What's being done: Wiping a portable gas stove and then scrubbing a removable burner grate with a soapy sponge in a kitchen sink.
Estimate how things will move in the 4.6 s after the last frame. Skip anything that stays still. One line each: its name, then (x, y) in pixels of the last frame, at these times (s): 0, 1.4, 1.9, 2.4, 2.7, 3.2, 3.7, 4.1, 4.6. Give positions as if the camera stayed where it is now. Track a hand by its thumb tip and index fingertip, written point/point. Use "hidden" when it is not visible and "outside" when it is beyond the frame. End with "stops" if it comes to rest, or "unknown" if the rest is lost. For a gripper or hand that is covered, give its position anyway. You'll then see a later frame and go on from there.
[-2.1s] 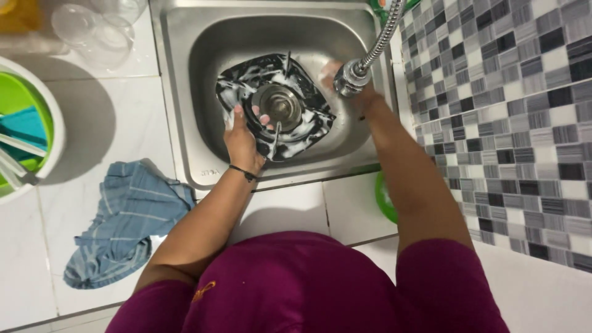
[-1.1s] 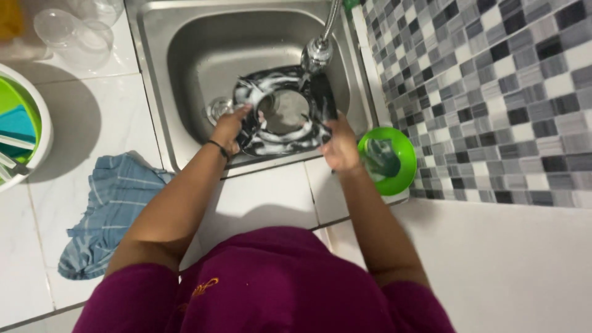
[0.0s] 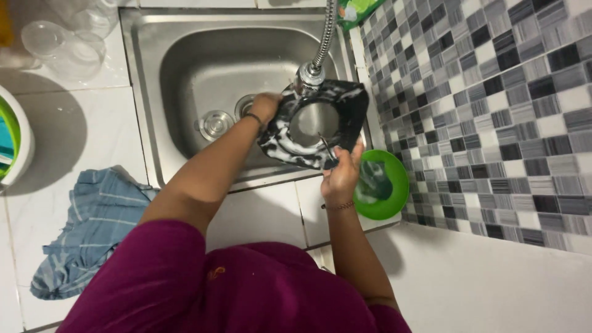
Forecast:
black square burner grate: (314, 123) (222, 86) (264, 71) (249, 68) (227, 73) (257, 90) (307, 74) (282, 66) (288, 67)
left hand: (276, 103)/(281, 97) (187, 99)/(181, 90) (242, 93)/(234, 99) (218, 87)/(218, 85) (197, 89)/(193, 86) (224, 100)/(224, 99) (270, 88)/(269, 91) (250, 78)/(247, 84) (260, 87)/(255, 84)
right hand: (340, 151)/(356, 129) (272, 75)/(279, 70) (293, 81)/(297, 82) (294, 83)/(297, 79) (280, 82)/(300, 80) (306, 97)/(301, 92) (333, 96)/(340, 94) (326, 88)/(330, 85) (334, 94)/(335, 91)

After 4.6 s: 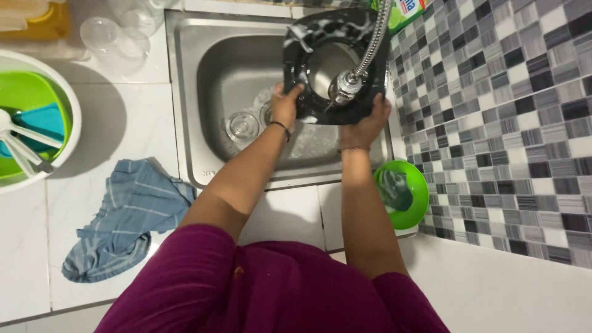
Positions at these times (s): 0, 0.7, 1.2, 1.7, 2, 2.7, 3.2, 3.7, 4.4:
black square burner grate: (334, 68) (335, 100) (302, 108) (284, 116) (284, 122) (307, 149) (314, 128) (289, 107) (306, 114)
left hand: (302, 86)/(296, 83) (301, 89)/(303, 86) (272, 94)/(279, 101) (250, 92)/(259, 96) (251, 92)/(262, 98) (298, 119)/(304, 97) (310, 105)/(315, 88) (318, 112)/(321, 103) (319, 113)/(319, 105)
right hand: (382, 95)/(382, 92) (386, 109)/(380, 102) (354, 113)/(346, 108) (315, 91)/(312, 86) (328, 97)/(324, 90) (370, 138)/(363, 124) (363, 125)/(367, 113) (327, 110)/(334, 100) (322, 116)/(332, 104)

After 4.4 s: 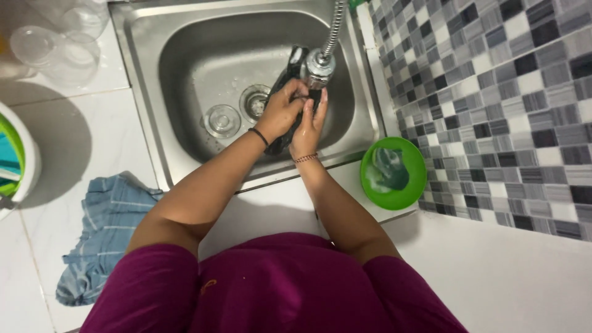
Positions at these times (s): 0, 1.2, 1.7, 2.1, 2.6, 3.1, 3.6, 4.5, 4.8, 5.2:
black square burner grate: (292, 100) (289, 108) (285, 112) (282, 115) (284, 117) (264, 110) (279, 97) (336, 95) (335, 101) (322, 88)
left hand: (305, 99)/(306, 90) (307, 110)/(307, 98) (311, 68)/(317, 65) (338, 72)/(330, 68) (312, 74)/(314, 73) (243, 75)/(234, 57) (232, 90)/(234, 86) (281, 89)/(287, 93) (286, 100)/(293, 100) (275, 88)/(284, 89)
right hand: (309, 101)/(319, 86) (313, 92)/(313, 89) (308, 109)/(314, 89) (304, 112)/(313, 91) (308, 119)/(318, 95) (301, 112)/(301, 83) (319, 102)/(318, 85) (361, 118)/(385, 94) (367, 109)/(383, 88) (361, 97)/(369, 73)

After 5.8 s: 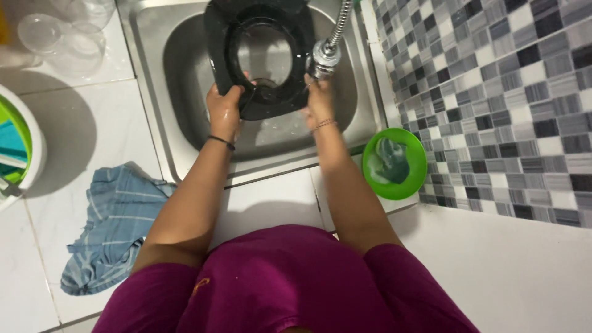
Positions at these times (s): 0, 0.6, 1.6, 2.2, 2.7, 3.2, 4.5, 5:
black square burner grate: (261, 56) (267, 51) (266, 74) (297, 106) (298, 124) (327, 105) (312, 68) (291, 73)
left hand: (241, 88)/(243, 77) (252, 92)/(246, 77) (243, 94)/(237, 80) (258, 82)/(262, 84) (276, 86)/(277, 80) (313, 62)/(311, 54) (279, 67)/(278, 64) (254, 64)/(260, 57)
right hand: (307, 75)/(309, 68) (292, 85)/(295, 82) (305, 84)/(293, 80) (366, 134)/(332, 114) (351, 124)/(328, 121) (373, 118)/(352, 106) (333, 67)/(344, 54) (330, 80)/(329, 72)

